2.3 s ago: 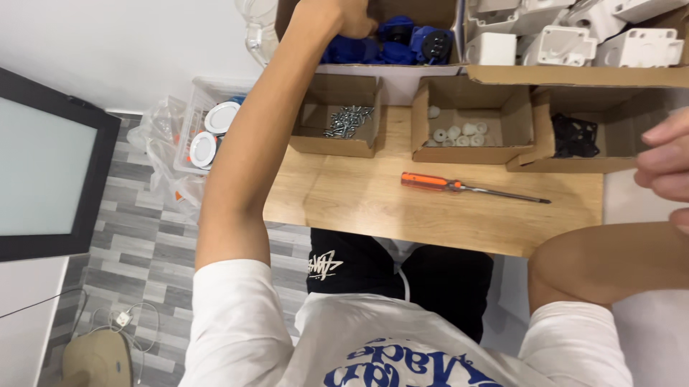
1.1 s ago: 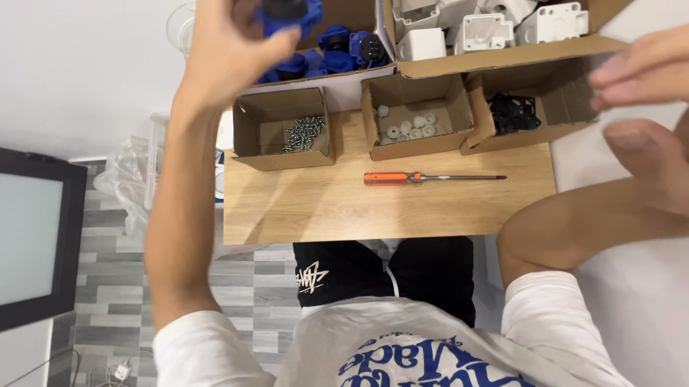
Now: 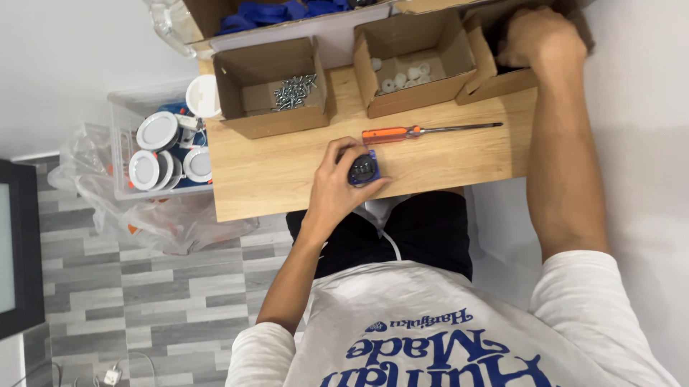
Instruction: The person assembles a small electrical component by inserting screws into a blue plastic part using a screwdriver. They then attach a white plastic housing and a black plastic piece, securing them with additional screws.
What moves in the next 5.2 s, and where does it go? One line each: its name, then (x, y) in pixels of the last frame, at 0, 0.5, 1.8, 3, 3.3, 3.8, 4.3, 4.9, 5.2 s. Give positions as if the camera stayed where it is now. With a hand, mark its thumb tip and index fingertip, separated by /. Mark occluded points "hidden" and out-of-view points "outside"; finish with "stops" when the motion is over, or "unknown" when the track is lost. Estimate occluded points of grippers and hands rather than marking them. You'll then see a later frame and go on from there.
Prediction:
blue socket with black terminal back: (364, 169) (363, 174) (364, 159) (368, 162) (367, 162) (370, 163) (374, 165) (374, 170) (382, 168)
black rubber gasket: hidden hidden (377, 175) (368, 159) (367, 160) (370, 161) (373, 165) (374, 169) (382, 168)
left hand: (392, 185)/(369, 158) (391, 187)/(368, 163) (366, 182)/(367, 171) (368, 180)/(369, 174) (368, 180)/(369, 174) (370, 181)/(370, 178) (367, 182)/(370, 187) (373, 192)/(367, 189) (383, 189)/(373, 171)
right hand: (504, 60)/(521, 55) (521, 40)/(533, 50) (393, 175)/(392, 174) (385, 170)/(382, 170) (386, 169)/(381, 172) (384, 169)/(380, 171) (386, 177)/(385, 180) (396, 183)/(390, 181) (403, 165)/(393, 158)

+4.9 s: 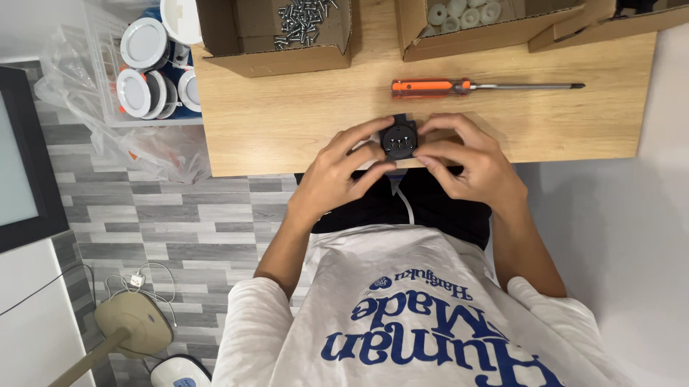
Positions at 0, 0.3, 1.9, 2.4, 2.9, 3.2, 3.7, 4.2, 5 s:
blue socket with black terminal back: (399, 139) (410, 139) (409, 140) (410, 131) (396, 115) (376, 118) (363, 134) (402, 134) (410, 131)
black rubber gasket: (399, 138) (410, 139) (410, 140) (412, 132) (396, 114) (375, 117) (361, 135) hidden hidden
white plastic housing: hidden hidden hidden hidden outside (502, 107) (429, 146) (413, 128) (414, 131)
left hand: (395, 168)/(387, 164) (408, 166)/(399, 145) (422, 171)/(428, 117) (425, 168)/(423, 106) (394, 148)/(393, 90) (381, 149)/(368, 91) (383, 174)/(355, 110) (416, 169)/(407, 129) (427, 159)/(422, 123)
right hand: (425, 158)/(418, 154) (438, 137)/(427, 126) (501, 57)/(508, 56) unknown

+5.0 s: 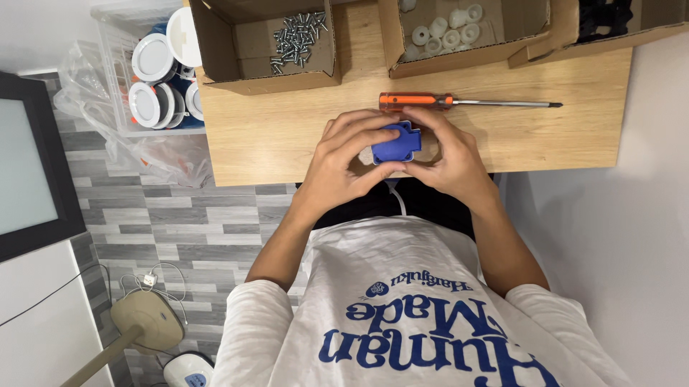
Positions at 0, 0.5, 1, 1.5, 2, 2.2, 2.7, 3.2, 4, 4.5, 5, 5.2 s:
blue socket with black terminal back: (395, 143) (395, 141) (395, 143) (394, 143) (393, 141) (389, 143) (391, 150) (395, 160) (410, 171) (404, 171) (399, 173) (390, 173)
white plastic housing: (398, 143) (396, 143) (392, 147) (390, 146) (390, 144) (387, 145) (391, 150) (400, 148) (418, 149) (415, 148) (406, 146) (400, 146)
small white threaded plug: hidden hidden hidden hidden (468, 92) (455, 125) (424, 149) (428, 156) (441, 162) (435, 161) (430, 157) (423, 159)
left hand: (410, 170)/(403, 137) (407, 164)/(402, 141) (410, 169)/(400, 137) (409, 168)/(402, 136) (407, 170)/(398, 137) (405, 171)/(394, 136) (404, 180)/(392, 145) (407, 186)/(400, 161) (416, 190)/(415, 180) (413, 191)/(410, 178) (404, 182)/(403, 186) (400, 182)/(395, 180)
right hand: (394, 167)/(406, 114) (395, 163)/(404, 116) (424, 14)/(469, 14) (444, 9)/(442, 16) (458, 108)/(460, 87) (451, 142)/(453, 122) (428, 160)/(425, 147) (427, 166)/(430, 153) (445, 173)/(447, 162) (436, 174)/(433, 163) (439, 143)/(434, 169) (429, 173)/(429, 152)

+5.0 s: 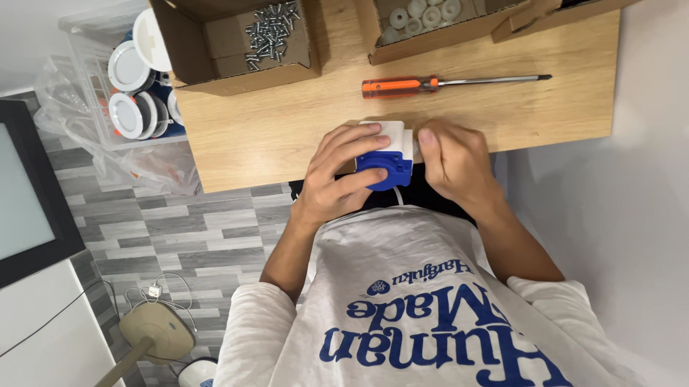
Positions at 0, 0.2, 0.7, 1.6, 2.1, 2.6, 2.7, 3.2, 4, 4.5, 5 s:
blue socket with black terminal back: (383, 170) (374, 170) (380, 169) (365, 160) (372, 143) (368, 125) (367, 123) (361, 124) (363, 143) stops
white plastic housing: (389, 141) (382, 142) (382, 138) (360, 161) (367, 145) (362, 126) (361, 125) (356, 127) (359, 147) stops
orange-handled screwdriver: (442, 83) (442, 83) (442, 83) (465, 89) (467, 57) (333, 19) (332, 19) (349, 19) (390, 25) outside (482, 13)
small silver screw: hidden hidden hidden hidden hidden hidden hidden hidden hidden (243, 21) (254, 45)
left hand: (392, 176)/(392, 181) (388, 178)/(383, 176) (387, 171)/(391, 181) (391, 181)/(382, 155) (398, 165)/(388, 134) (393, 151)/(388, 117) (391, 147)/(387, 114) (395, 155)/(374, 111) (272, 37)/(263, 21) (241, 31)/(243, 25) (261, 71)/(254, 56)
right hand: (425, 134)/(423, 160) (417, 164)/(417, 143) (422, 138)/(411, 151) (456, 106)/(462, 64) (537, 94)/(527, 30) (341, 36)/(383, 23) (337, 33)/(367, 23) (368, 34)/(422, 3) (450, 45)/(536, 14) (526, 26)/outside (606, 52)/outside

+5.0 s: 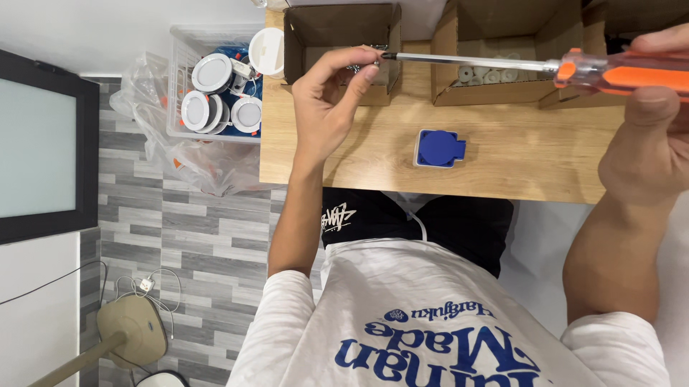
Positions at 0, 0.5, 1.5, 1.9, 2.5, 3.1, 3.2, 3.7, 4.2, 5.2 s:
orange-handled screwdriver: (554, 68) (558, 85) (555, 114) (523, 104) (496, 109) (494, 109) (500, 110) (497, 108) (504, 106) (507, 111)
small silver screw: (378, 56) (379, 72) (461, 140) (465, 130) (460, 133) (462, 135) (466, 133) hidden hidden hidden
left hand: (375, 76)/(376, 64) (379, 85)/(378, 74) (466, 182)/(463, 128) (468, 180)/(462, 140) (467, 178)/(460, 141) stops
right hand: (659, 94)/(625, 60) (657, 126)/(630, 77) (617, 100)/(594, 73) (552, 98)/(623, 32) (494, 95)/(542, 88) (497, 97)/(544, 81) (537, 104)/(521, 78) (478, 110)/(520, 53) (470, 108)/(516, 54) (478, 76)/(525, 55)

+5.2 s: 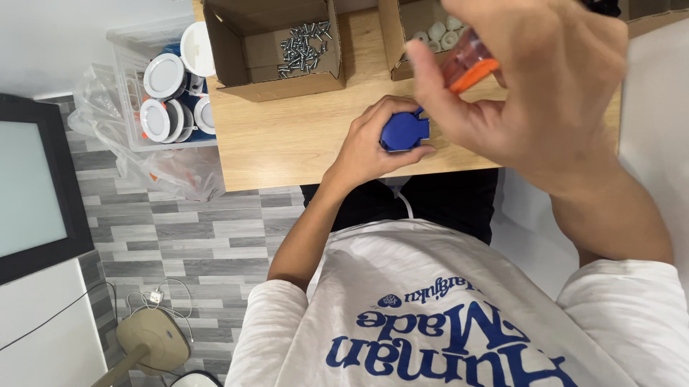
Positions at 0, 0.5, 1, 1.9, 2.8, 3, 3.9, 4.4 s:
orange-handled screwdriver: (452, 82) (440, 99) (453, 80) (454, 88) (436, 99) (445, 90) (438, 98) (446, 93)
right hand: (415, 44)/(460, 12) (456, 94)/(429, 85) (441, 38)/(461, 21) (424, 70)/(456, 29) (434, 111)/(442, 37) (419, 76)/(450, 20) (423, 116)/(451, 33) (401, 86)/(448, 28)

